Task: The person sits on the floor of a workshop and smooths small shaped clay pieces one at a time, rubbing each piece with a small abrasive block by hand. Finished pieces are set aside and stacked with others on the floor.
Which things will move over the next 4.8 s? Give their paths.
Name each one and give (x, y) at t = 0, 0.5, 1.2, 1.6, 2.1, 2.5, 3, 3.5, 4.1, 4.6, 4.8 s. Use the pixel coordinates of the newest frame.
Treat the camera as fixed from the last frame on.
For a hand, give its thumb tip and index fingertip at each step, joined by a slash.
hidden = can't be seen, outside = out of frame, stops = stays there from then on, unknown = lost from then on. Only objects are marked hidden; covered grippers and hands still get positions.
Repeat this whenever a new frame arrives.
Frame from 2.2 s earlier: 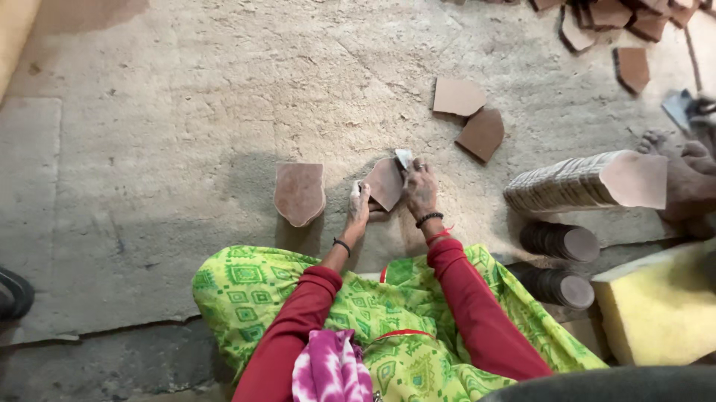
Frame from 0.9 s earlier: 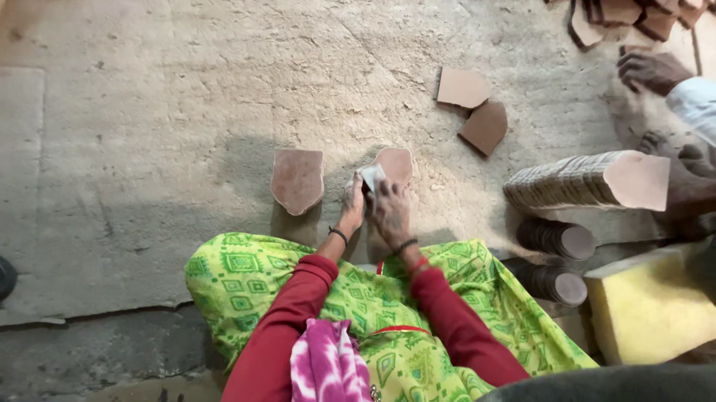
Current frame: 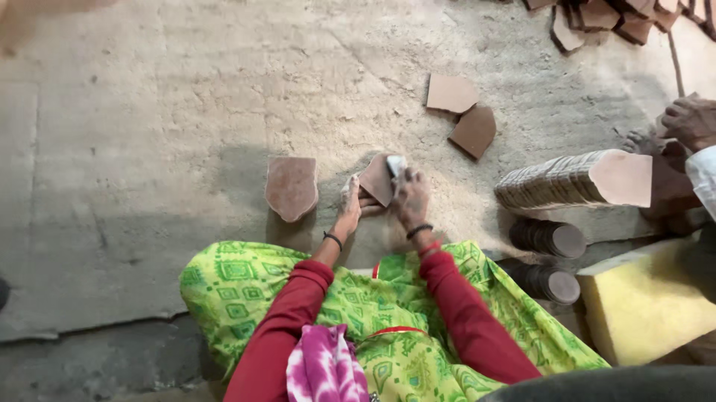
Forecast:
brown shield-shaped clay tile: (377, 180) (380, 178) (386, 171) (374, 176) (385, 177) (389, 191) (387, 206) (369, 176) (358, 186) (359, 188) (374, 173)
gray rectangular abrasive block: (397, 168) (399, 167) (361, 177) (383, 155) (410, 148) (433, 178) (424, 176) (416, 156) (365, 155) (368, 158) (354, 174)
left hand: (354, 169)/(368, 167) (356, 172)/(368, 170) (358, 168)/(365, 169) (357, 171)/(368, 172) (362, 172)/(368, 172) (383, 185)/(374, 161) (387, 192)/(368, 160) (360, 189)/(355, 180) (355, 191)/(350, 192) (347, 188)/(347, 190) (349, 187)/(347, 186)
right hand: (394, 177)/(395, 166) (395, 175)/(396, 164) (360, 191)/(362, 177) (380, 166)/(381, 161) (407, 141)/(409, 138) (439, 165)/(428, 166) (427, 160)/(424, 172) (417, 157)/(412, 162) (368, 166)/(366, 150) (370, 172)/(372, 152) (353, 190)/(358, 173)

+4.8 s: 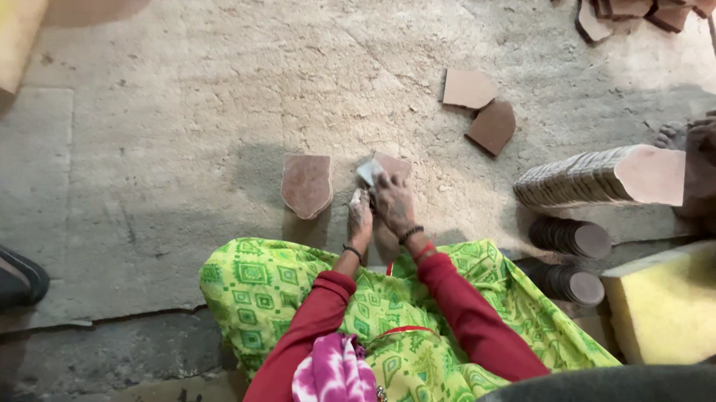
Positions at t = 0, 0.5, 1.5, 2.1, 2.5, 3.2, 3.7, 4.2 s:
brown shield-shaped clay tile: (392, 171) (376, 184) (383, 178) (384, 176) (379, 178) (394, 167) (395, 165) (385, 172)
gray rectangular abrasive block: (370, 172) (375, 164) (402, 159) (389, 170) (387, 148) (363, 177) (374, 172) (389, 162)
left hand: (365, 185)/(364, 183) (365, 183)/(366, 184) (364, 182)/(373, 185) (366, 179)/(374, 183) (365, 179)/(373, 182) (373, 188)/(376, 183) (373, 186)/(375, 180) (374, 183)/(377, 175)
right hand: (369, 188)/(375, 171) (377, 177)/(379, 161) (403, 172)/(401, 155) (390, 180)/(393, 167) (386, 161)/(385, 143) (368, 191)/(367, 171) (374, 182)/(378, 166) (389, 174)/(389, 160)

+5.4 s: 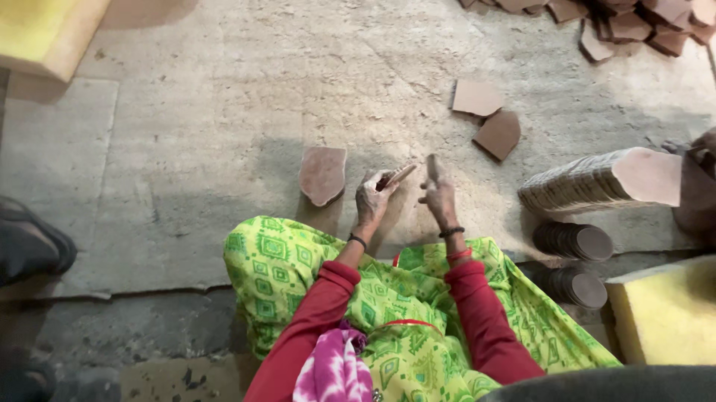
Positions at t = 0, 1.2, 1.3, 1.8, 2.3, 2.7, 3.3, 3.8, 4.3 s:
brown shield-shaped clay tile: (398, 176) (394, 191) (394, 192) hidden hidden hidden (390, 183) (390, 184) (387, 189)
gray rectangular abrasive block: (433, 171) (391, 187) (395, 180) (390, 180) (388, 181) (388, 188) (398, 175) (399, 177) (392, 182)
left hand: (398, 182)/(393, 173) (399, 187)/(398, 191) (399, 187)/(400, 187) (394, 188)/(394, 192) (391, 189)/(391, 190) (390, 189)/(390, 189) (391, 181)/(401, 173) (397, 184)/(400, 177) (398, 189)/(395, 186)
right hand: (430, 179)/(435, 153) (403, 206)/(402, 178) (404, 189)/(400, 167) (401, 195)/(398, 168) (397, 201)/(400, 170) (398, 205)/(401, 184) (403, 185)/(401, 165) (400, 184)/(397, 163) (401, 196)/(397, 173)

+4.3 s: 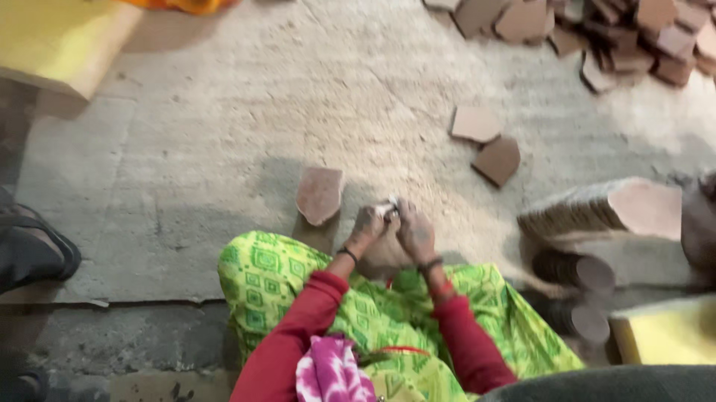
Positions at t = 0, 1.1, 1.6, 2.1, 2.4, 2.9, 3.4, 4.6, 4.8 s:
gray rectangular abrasive block: (394, 204) (418, 201) (398, 195) (401, 199) (419, 203) (397, 194) (401, 200) (396, 194) (398, 201)
right hand: (403, 219)/(399, 196) (414, 208)/(411, 210) (399, 206)/(407, 199) (403, 209)/(412, 190) (411, 214)/(413, 218) (396, 205)/(398, 212) (397, 203)/(399, 214) (392, 200)/(400, 197) (394, 202)/(400, 203)

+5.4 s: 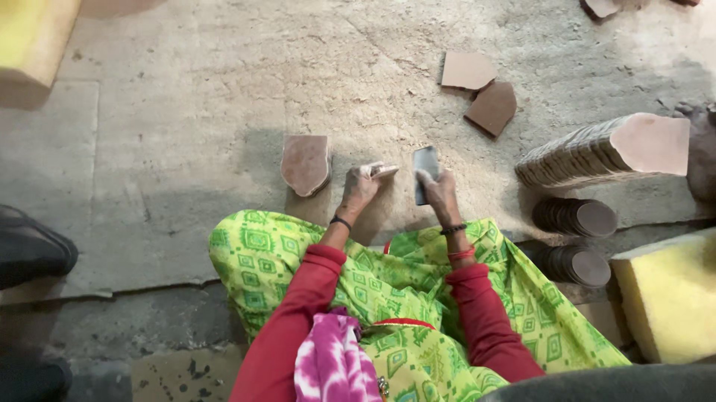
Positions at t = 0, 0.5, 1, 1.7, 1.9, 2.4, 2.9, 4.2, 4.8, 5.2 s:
brown shield-shaped clay tile: (384, 172) (373, 173) (377, 176) (378, 178) (376, 176) (372, 177) (373, 170) (372, 180) (361, 190) (363, 186)
gray rectangular abrasive block: (425, 172) (391, 165) (398, 173) (391, 159) (392, 162) (389, 170) (396, 176) (382, 164) (365, 183) (367, 181)
left hand: (384, 170)/(389, 162) (381, 177)/(382, 170) (380, 179)/(383, 169) (382, 179)/(387, 166) (382, 176)/(383, 166) (378, 179)/(380, 168) (378, 170)/(383, 163) (366, 184)/(373, 176) stops
right hand: (416, 168)/(417, 175) (385, 164)/(388, 167) (396, 173)/(399, 180) (384, 161)/(389, 160) (386, 161)/(388, 158) (386, 171)/(389, 175) (393, 177)/(397, 181) (388, 179)/(381, 154) (384, 192)/(383, 169) (388, 193)/(383, 164)

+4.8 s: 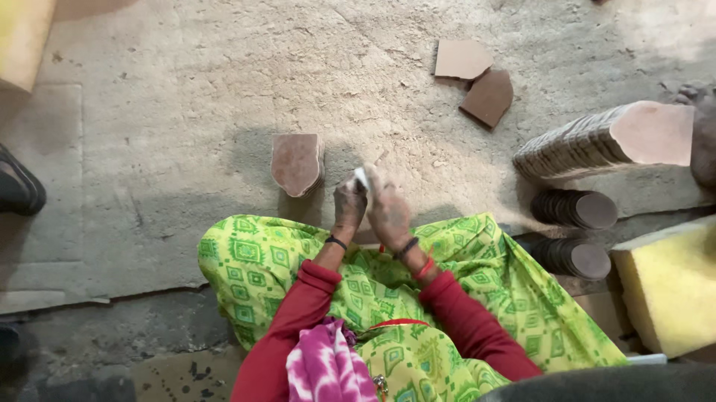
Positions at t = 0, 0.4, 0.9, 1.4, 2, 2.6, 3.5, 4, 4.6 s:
brown shield-shaped clay tile: (358, 185) (359, 181) (362, 176) (378, 168) (364, 178) (370, 160) (376, 172) (376, 168) (374, 175)
gray rectangular abrasive block: (361, 178) (364, 176) (367, 163) (387, 149) (371, 167) (353, 172) (387, 158) (364, 173) (369, 170)
right hand: (381, 187)/(380, 162) (385, 187)/(379, 158) (382, 178)/(376, 151) (389, 174)/(386, 147) (386, 177)/(382, 152) (368, 187)/(358, 160) (398, 180)/(386, 153) (380, 185)/(372, 160) (390, 184)/(381, 156)

